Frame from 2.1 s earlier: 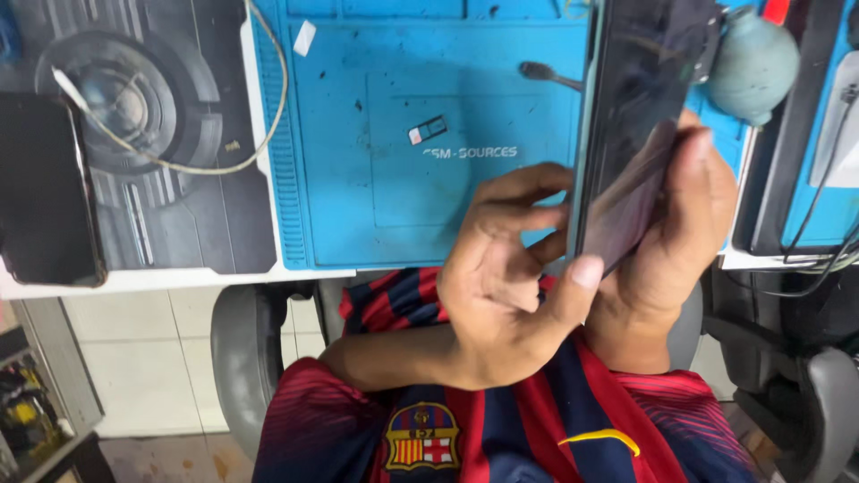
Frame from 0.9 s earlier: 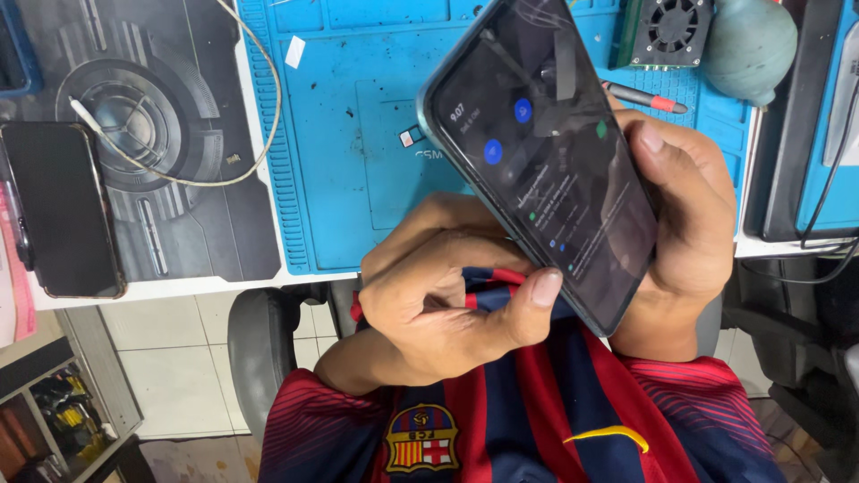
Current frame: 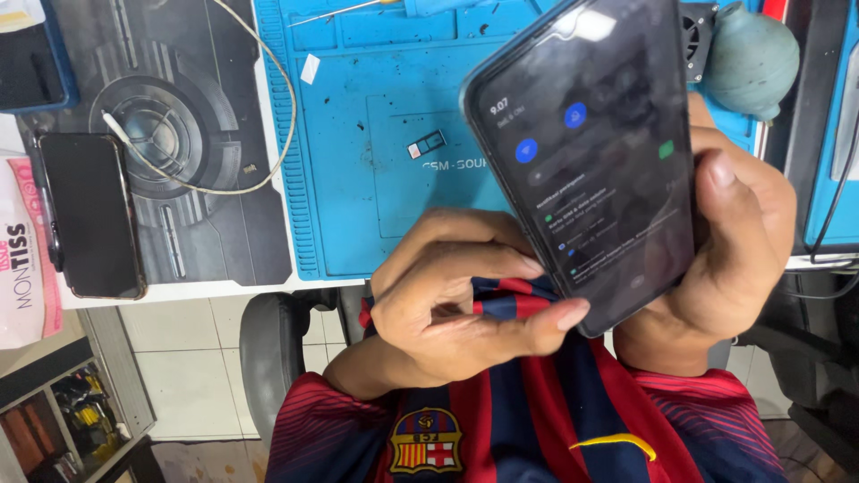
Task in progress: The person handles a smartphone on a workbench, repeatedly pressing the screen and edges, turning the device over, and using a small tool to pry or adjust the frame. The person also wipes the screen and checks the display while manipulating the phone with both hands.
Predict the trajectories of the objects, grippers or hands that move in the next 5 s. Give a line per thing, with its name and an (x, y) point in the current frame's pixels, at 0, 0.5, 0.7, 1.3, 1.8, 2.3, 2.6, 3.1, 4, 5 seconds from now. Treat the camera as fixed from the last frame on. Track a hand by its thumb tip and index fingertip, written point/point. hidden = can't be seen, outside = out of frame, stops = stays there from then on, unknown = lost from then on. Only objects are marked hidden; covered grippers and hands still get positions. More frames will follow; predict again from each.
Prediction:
blue smartphone: (591, 161) (619, 149) (629, 143) (647, 121) (628, 129) (615, 134) (577, 133) (578, 138) (604, 147) (605, 147)
left hand: (575, 301)/(527, 254) (523, 241)/(509, 229) (513, 235)/(498, 222) (533, 258)/(505, 199) (514, 233)/(495, 192) (491, 225)/(482, 204) (468, 214)/(458, 176) (469, 215)/(460, 178) (496, 256)/(491, 223) (488, 245)/(475, 230)
right hand: (721, 175)/(626, 168) (726, 186)/(652, 165) (723, 186)/(659, 157) (699, 196)/(669, 149) (668, 204)/(651, 156) (646, 207)/(639, 158) (637, 247)/(627, 168) (613, 262)/(636, 172) (672, 224)/(644, 156) (674, 239)/(655, 170)

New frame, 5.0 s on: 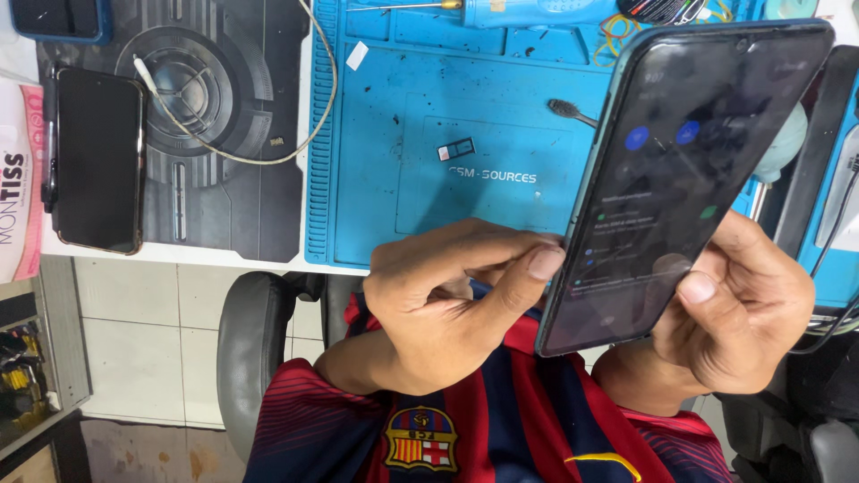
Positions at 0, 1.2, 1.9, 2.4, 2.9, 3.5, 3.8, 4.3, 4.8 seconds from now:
blue smartphone: (664, 181) (663, 158) (638, 190) (633, 191) (630, 193) (635, 169) (646, 152) (625, 155) (639, 149)
left hand: (549, 252)/(540, 236) (527, 233)/(523, 228) (546, 262)/(546, 250) (553, 270)/(545, 253) (559, 268)/(550, 247) (561, 237)/(543, 212) (547, 205)/(542, 177) (527, 179)/(525, 173) (537, 192)/(529, 149)
right hand: (704, 278)/(691, 212) (702, 253)/(683, 188) (689, 243)/(650, 198) (683, 240)/(645, 212) (680, 240)/(642, 200) (681, 232)/(650, 176) (683, 243)/(686, 173) (663, 249)/(676, 173) (648, 245)/(668, 179)

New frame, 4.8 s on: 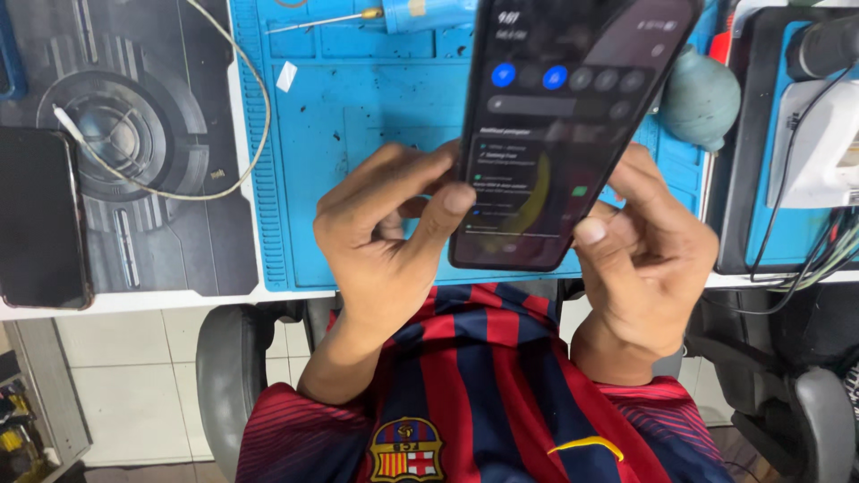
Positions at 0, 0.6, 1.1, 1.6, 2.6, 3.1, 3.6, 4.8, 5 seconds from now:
blue smartphone: (557, 127) (561, 135) (538, 134) (542, 134) (471, 201) (478, 199) stops
thin metal pry pick: hidden hidden (578, 175) (558, 187) (522, 208) (547, 208) (543, 205) (529, 205) (533, 207)
left hand: (464, 185)/(448, 143) (462, 174)/(456, 156) (437, 159)/(451, 156) (444, 157)/(465, 154) (443, 218)/(454, 191) (440, 218)/(449, 190) (445, 214)/(451, 195) (466, 217)/(457, 195) (466, 216)/(456, 195)
right hand: (582, 223)/(594, 153) (595, 215)/(596, 175) (607, 181)/(569, 177) (607, 169)/(565, 170) (528, 201)/(537, 198) (554, 203)/(562, 201) (554, 202)/(559, 196) (538, 211)/(540, 195) (539, 208)/(536, 192)

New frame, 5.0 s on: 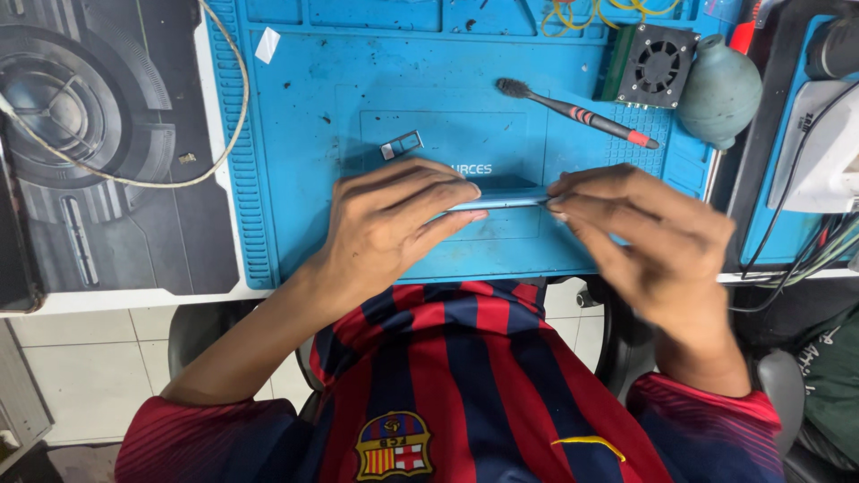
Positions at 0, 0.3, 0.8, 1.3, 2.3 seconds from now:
blue smartphone: (494, 199) (498, 200) (501, 197) (451, 199) (413, 198)
thin metal pry pick: (553, 211) (566, 209) (518, 216) (498, 208) (425, 211)
left hand: (477, 216)/(468, 193) (475, 220)/(496, 186) (488, 224)/(503, 193) (437, 221)/(440, 182) (439, 213)/(427, 187)
right hand: (558, 211)/(558, 195) (578, 210)/(574, 194) (523, 218)/(525, 213) (503, 207)/(508, 200) (436, 212)/(433, 204)

